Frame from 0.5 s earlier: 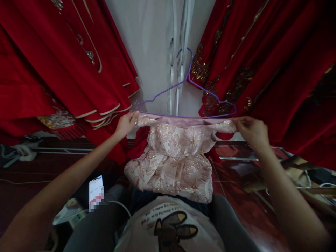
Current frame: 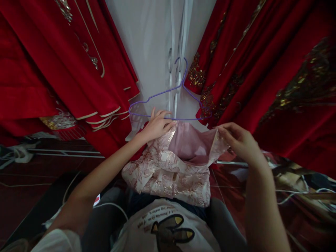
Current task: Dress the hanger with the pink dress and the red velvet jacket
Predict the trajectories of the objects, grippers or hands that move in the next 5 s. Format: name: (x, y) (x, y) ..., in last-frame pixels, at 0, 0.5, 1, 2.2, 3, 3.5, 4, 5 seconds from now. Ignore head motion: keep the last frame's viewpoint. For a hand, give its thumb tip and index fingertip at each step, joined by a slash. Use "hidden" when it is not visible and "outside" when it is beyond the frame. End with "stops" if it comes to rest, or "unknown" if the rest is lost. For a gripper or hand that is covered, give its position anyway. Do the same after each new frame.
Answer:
pink brocade dress: (172, 165) (174, 162) (176, 162) (169, 159) (171, 156) (172, 153) (171, 155) (173, 159)
red velvet jacket: (137, 145) (137, 145) (137, 145) (137, 145) (137, 145) (137, 145) (129, 120) (156, 116)
left hand: (174, 125)/(173, 126) (168, 126)/(164, 131) (171, 128)/(170, 130) (128, 113)/(131, 116) (135, 111)/(139, 113) (145, 132)/(147, 129) (141, 95)/(137, 95) (162, 100)/(157, 107)

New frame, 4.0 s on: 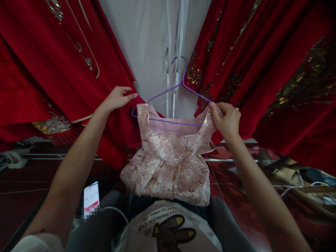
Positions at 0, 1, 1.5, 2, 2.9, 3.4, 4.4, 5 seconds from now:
red velvet jacket: (126, 122) (154, 117) (161, 109) (171, 107) (178, 109) (175, 109) (173, 118) (172, 118)
purple wire hanger: (181, 92) (178, 91) (177, 90) (179, 88) (180, 85) stops
left hand: (138, 96)/(134, 96) (160, 100)/(155, 107) (156, 102)/(150, 110) (154, 101)/(151, 109) (159, 108)/(157, 109) (158, 116)/(154, 115) (169, 128)/(168, 126) (168, 127)/(170, 126)
right hand: (211, 105)/(211, 110) (197, 99)/(196, 105) (179, 108)/(184, 110) (195, 100)/(195, 95) (203, 118)/(200, 115) (193, 127)/(190, 121) (172, 135)/(173, 121) (176, 126)/(173, 122)

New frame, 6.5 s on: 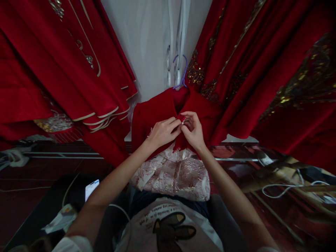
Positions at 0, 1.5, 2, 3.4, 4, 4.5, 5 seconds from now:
red velvet jacket: (176, 114) (178, 125) stops
left hand: (180, 128)/(180, 128) (173, 129)/(179, 127) (158, 131)/(153, 127) (155, 133)/(154, 130) (161, 157)/(164, 148) (163, 155)/(164, 151) (159, 154)/(159, 152)
right hand: (181, 127)/(182, 115) (182, 150)/(176, 137) (171, 148)/(166, 140) (164, 136)/(162, 130) (174, 150)/(172, 142) (169, 157)/(169, 154) (160, 153)/(161, 151)

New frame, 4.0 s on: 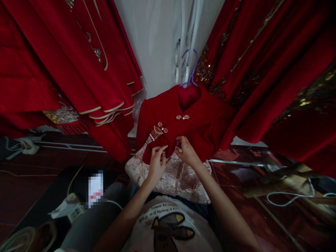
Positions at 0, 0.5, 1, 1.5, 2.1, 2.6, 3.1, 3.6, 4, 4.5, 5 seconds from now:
left hand: (164, 156)/(167, 146) (166, 153)/(167, 150) (163, 152)/(162, 150) (162, 148)/(163, 147) (164, 151)/(164, 150) (162, 153)/(163, 152) (149, 137)/(150, 136) (164, 153)/(163, 152) (165, 153)/(161, 152) (165, 151)/(161, 153) (163, 140)/(161, 136)
right hand: (178, 149)/(176, 141) (172, 156)/(172, 153) (164, 151)/(164, 149) (166, 150)/(165, 148) (166, 148)/(165, 147) (165, 150)/(164, 148) (185, 136)/(182, 133) (171, 150)/(168, 148) (167, 151)/(166, 148) (167, 151)/(166, 149) (170, 153)/(170, 152)

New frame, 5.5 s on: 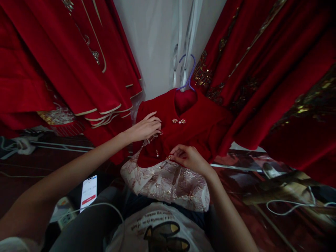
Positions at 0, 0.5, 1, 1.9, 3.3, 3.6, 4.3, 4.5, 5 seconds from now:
pink brocade dress: (167, 182) (167, 182) (167, 182) (167, 182) (167, 182) (173, 157) (172, 159) (172, 157) (171, 167)
red velvet jacket: (180, 129) (180, 129) (180, 129) (179, 133) (182, 106) (185, 105) (141, 145) stops
purple wire hanger: (188, 83) (188, 83) (188, 83) (188, 83) (188, 83) (189, 89) (188, 92) (189, 93) (193, 97)
left hand: (160, 132)/(159, 133) (158, 134)/(161, 134) (169, 130)/(170, 127) (183, 123)/(180, 121) unknown
right hand: (171, 157)/(171, 156) (173, 156)/(173, 155) (175, 161)/(174, 159) (188, 143)/(183, 140) (194, 116)/(207, 115) (212, 106)/(219, 110) (231, 111)/(226, 110) (239, 119)/(236, 118) (226, 141)/(222, 139)

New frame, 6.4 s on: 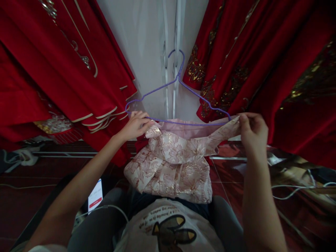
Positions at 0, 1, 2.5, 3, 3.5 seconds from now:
left hand: (154, 124)/(152, 127) (131, 116)/(132, 117) (126, 116)/(127, 117) (125, 114)/(127, 115) (133, 103)/(135, 105)
right hand: (242, 116)/(241, 115) (215, 96)/(214, 100) stops

